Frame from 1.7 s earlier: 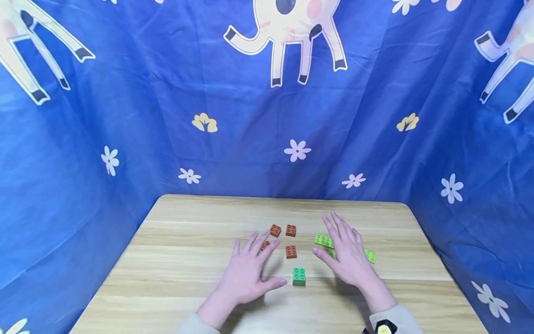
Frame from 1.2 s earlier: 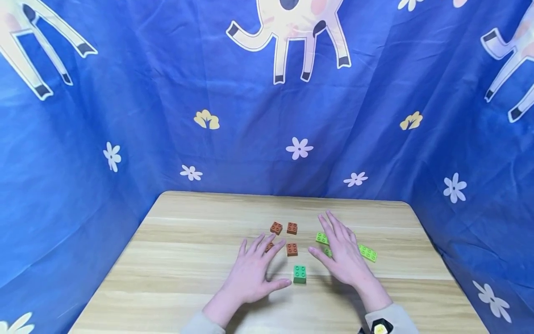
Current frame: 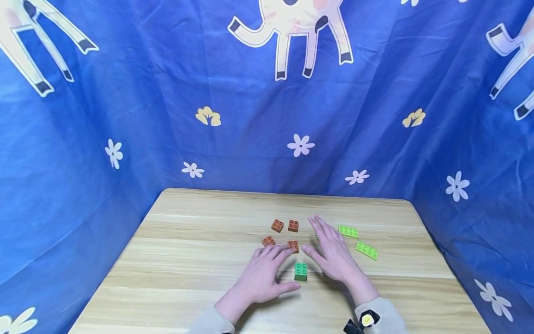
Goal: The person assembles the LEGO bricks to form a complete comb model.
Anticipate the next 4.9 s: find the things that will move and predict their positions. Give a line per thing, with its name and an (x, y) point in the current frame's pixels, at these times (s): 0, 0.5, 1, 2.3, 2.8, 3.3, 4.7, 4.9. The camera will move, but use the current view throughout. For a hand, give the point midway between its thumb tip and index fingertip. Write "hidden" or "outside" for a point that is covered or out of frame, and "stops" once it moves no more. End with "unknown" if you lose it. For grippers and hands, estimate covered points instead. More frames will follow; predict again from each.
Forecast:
right hand: (293, 233) (290, 235) (287, 237) (281, 242) (278, 245) (278, 247) (283, 244) (284, 247)

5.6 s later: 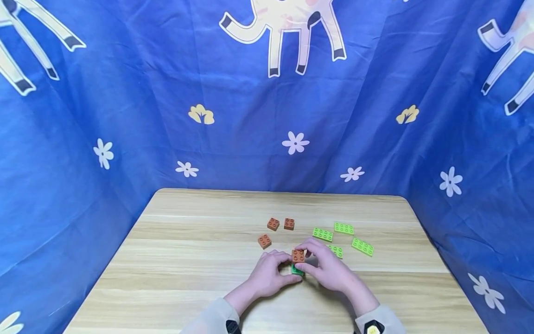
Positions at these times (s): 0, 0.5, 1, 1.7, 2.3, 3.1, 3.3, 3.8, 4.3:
right hand: (281, 259) (281, 267) (281, 268) (281, 269) (281, 270) (277, 268) stops

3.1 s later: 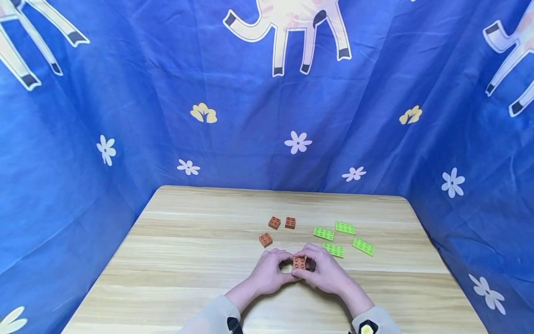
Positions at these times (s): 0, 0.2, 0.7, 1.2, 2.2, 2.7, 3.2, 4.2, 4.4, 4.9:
right hand: (278, 267) (278, 267) (279, 268) (278, 269) (280, 268) (285, 268) (291, 263) (310, 250) (312, 249) (315, 250)

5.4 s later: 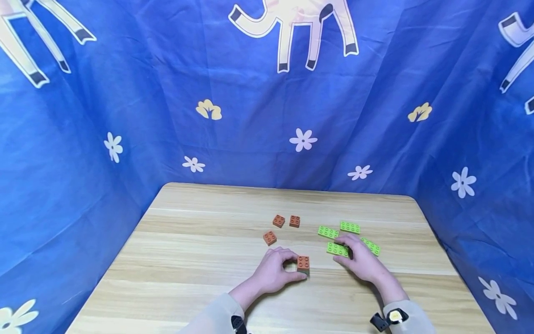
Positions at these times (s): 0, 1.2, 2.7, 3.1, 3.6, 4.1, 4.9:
lime green LEGO plate: (338, 250) (335, 242) (316, 247) (313, 254) (311, 259) stops
right hand: (320, 249) (319, 240) (298, 248) (295, 255) (293, 261) stops

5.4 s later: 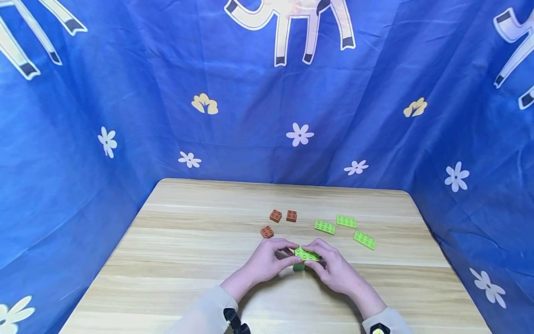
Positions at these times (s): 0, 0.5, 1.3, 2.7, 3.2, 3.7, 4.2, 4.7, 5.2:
brown square LEGO brick: (267, 232) (267, 232) (267, 232) (267, 232) (267, 232) (267, 232) (267, 232) (266, 231) (278, 231)
left hand: (287, 255) (288, 256) (288, 256) (287, 254) (267, 235) (259, 230) (257, 231) (257, 230) (270, 229)

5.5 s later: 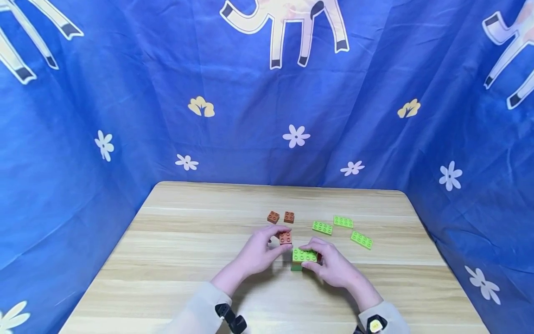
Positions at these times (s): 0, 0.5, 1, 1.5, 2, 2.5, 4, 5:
brown square LEGO brick: (285, 238) (297, 249) stops
left hand: (278, 238) (289, 250) (290, 254) stops
right hand: (287, 258) (286, 259) (287, 259) (286, 260) (285, 260) (285, 259) (285, 261) (299, 255)

